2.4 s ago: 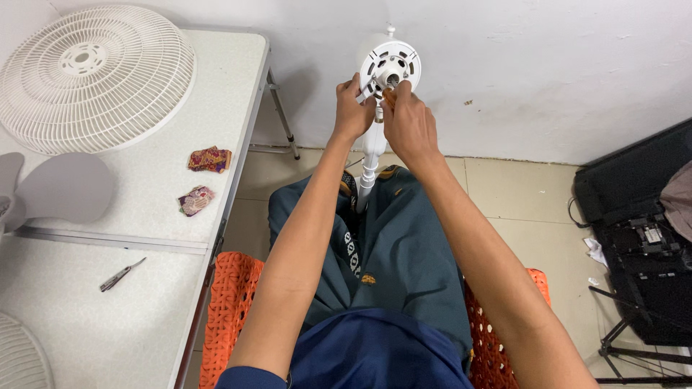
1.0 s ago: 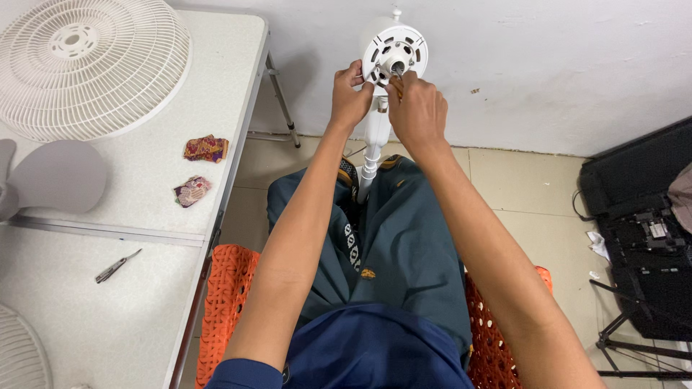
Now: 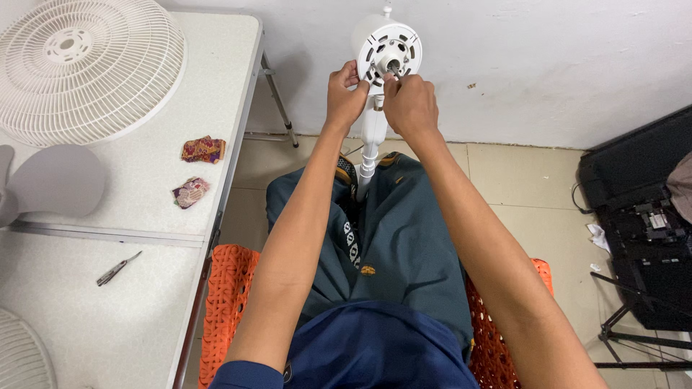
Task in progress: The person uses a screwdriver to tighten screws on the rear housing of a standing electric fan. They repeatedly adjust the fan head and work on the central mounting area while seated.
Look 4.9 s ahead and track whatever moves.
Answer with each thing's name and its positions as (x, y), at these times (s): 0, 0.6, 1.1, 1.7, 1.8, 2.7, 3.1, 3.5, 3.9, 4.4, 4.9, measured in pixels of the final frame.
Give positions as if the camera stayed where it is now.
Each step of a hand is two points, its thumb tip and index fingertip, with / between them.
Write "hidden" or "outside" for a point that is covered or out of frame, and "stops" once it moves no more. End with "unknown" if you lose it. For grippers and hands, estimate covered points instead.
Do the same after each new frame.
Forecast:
orange-handled screwdriver: (387, 77) (389, 88) (390, 87) (392, 90) (391, 90) (389, 87) (385, 86) (383, 88) (386, 92) (389, 85) (380, 84)
left hand: (365, 85)/(362, 65) (366, 84)/(362, 65) (362, 82)/(358, 70) (359, 78)/(355, 71) (359, 79)/(354, 71) (357, 80)/(353, 73) (358, 80)/(354, 73) (358, 80)/(354, 74) (358, 80)/(353, 73) (359, 80)/(354, 74) (353, 80)/(348, 74)
right hand: (386, 83)/(396, 98) (381, 98)/(398, 86) (391, 87)/(403, 86) (387, 91)/(402, 85) (388, 95)/(397, 87) (391, 89)/(400, 93) (384, 90)/(394, 100) (384, 103)/(389, 96) (389, 98)/(396, 88) (390, 90)/(399, 92) (385, 83)/(391, 94)

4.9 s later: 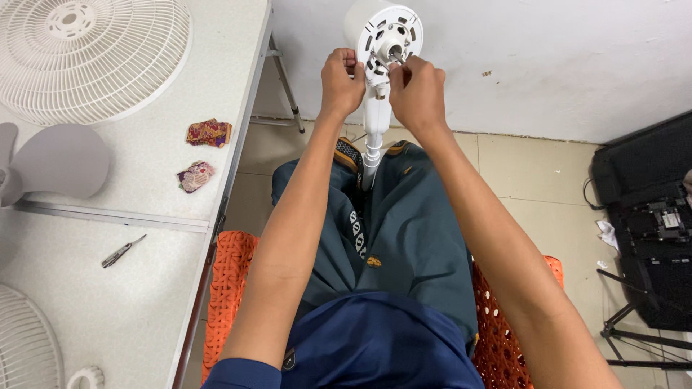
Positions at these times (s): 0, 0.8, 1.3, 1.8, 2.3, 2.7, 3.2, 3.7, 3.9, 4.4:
left hand: (361, 63)/(355, 57) (366, 60)/(363, 43) (360, 60)/(358, 44) (359, 65)/(356, 51) (361, 63)/(358, 48) (362, 62)/(357, 52) (360, 66)/(361, 29) (356, 65)/(355, 30) stops
right hand: (395, 66)/(401, 79) (391, 84)/(398, 79) (391, 74)/(402, 71) (397, 65)/(399, 81) (388, 83)/(395, 80) (397, 68)/(410, 71) (394, 76)/(404, 81) (400, 81)/(404, 72) (401, 83)/(403, 78) (394, 79)/(400, 65)

